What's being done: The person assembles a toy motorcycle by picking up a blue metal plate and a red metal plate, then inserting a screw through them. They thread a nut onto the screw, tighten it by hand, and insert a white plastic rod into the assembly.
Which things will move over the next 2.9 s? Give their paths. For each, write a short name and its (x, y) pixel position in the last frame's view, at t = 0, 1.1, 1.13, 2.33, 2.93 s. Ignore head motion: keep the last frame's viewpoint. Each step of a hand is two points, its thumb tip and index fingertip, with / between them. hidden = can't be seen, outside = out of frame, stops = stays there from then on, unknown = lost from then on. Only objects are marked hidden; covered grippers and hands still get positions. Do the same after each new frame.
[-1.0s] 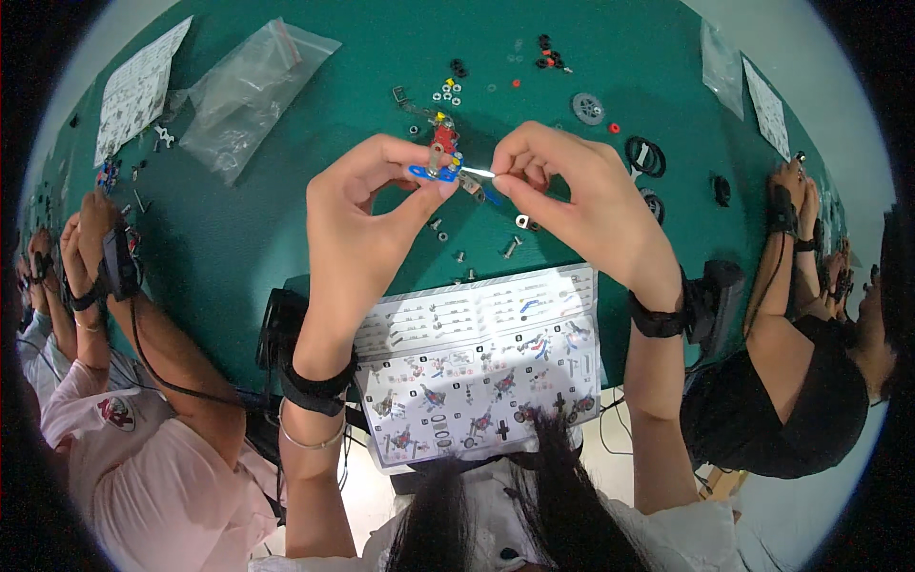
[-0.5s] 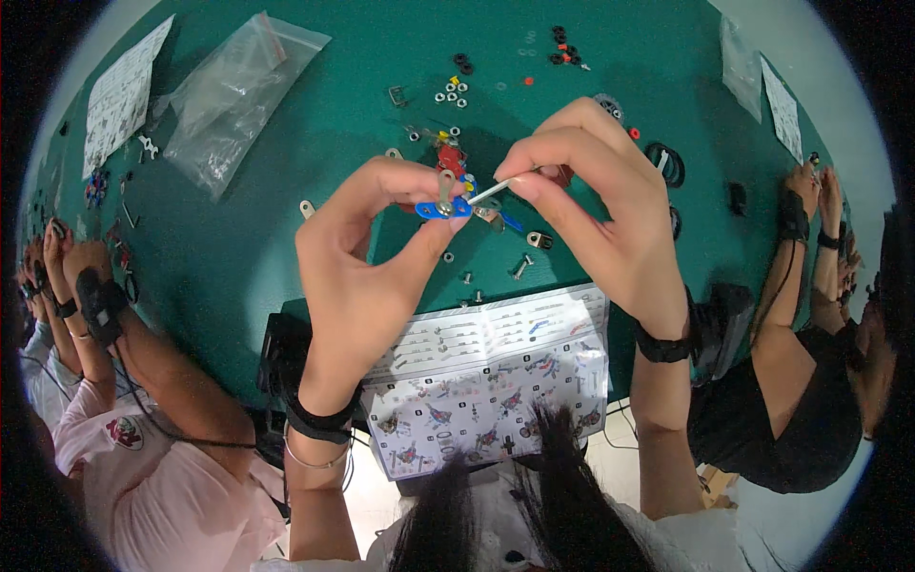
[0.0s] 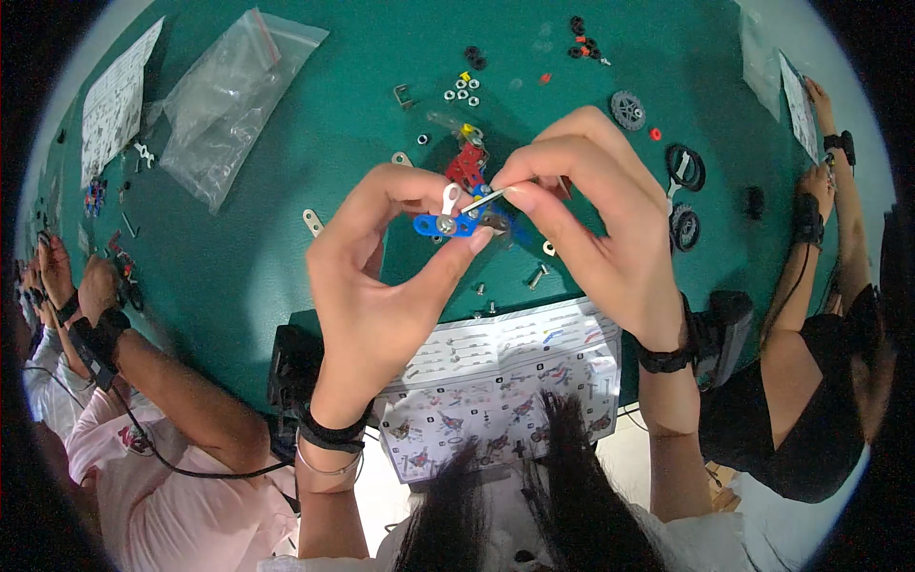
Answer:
blue and silver metal plate assembly: (446, 223) (441, 207) (441, 206) (444, 197) (458, 199)
left hand: (475, 237)/(454, 203) (449, 227)/(438, 206) (448, 226)/(436, 205) (461, 222)/(441, 197) (456, 217)/(439, 200)
right hand: (513, 195)/(509, 180) (494, 204)/(494, 183) stops

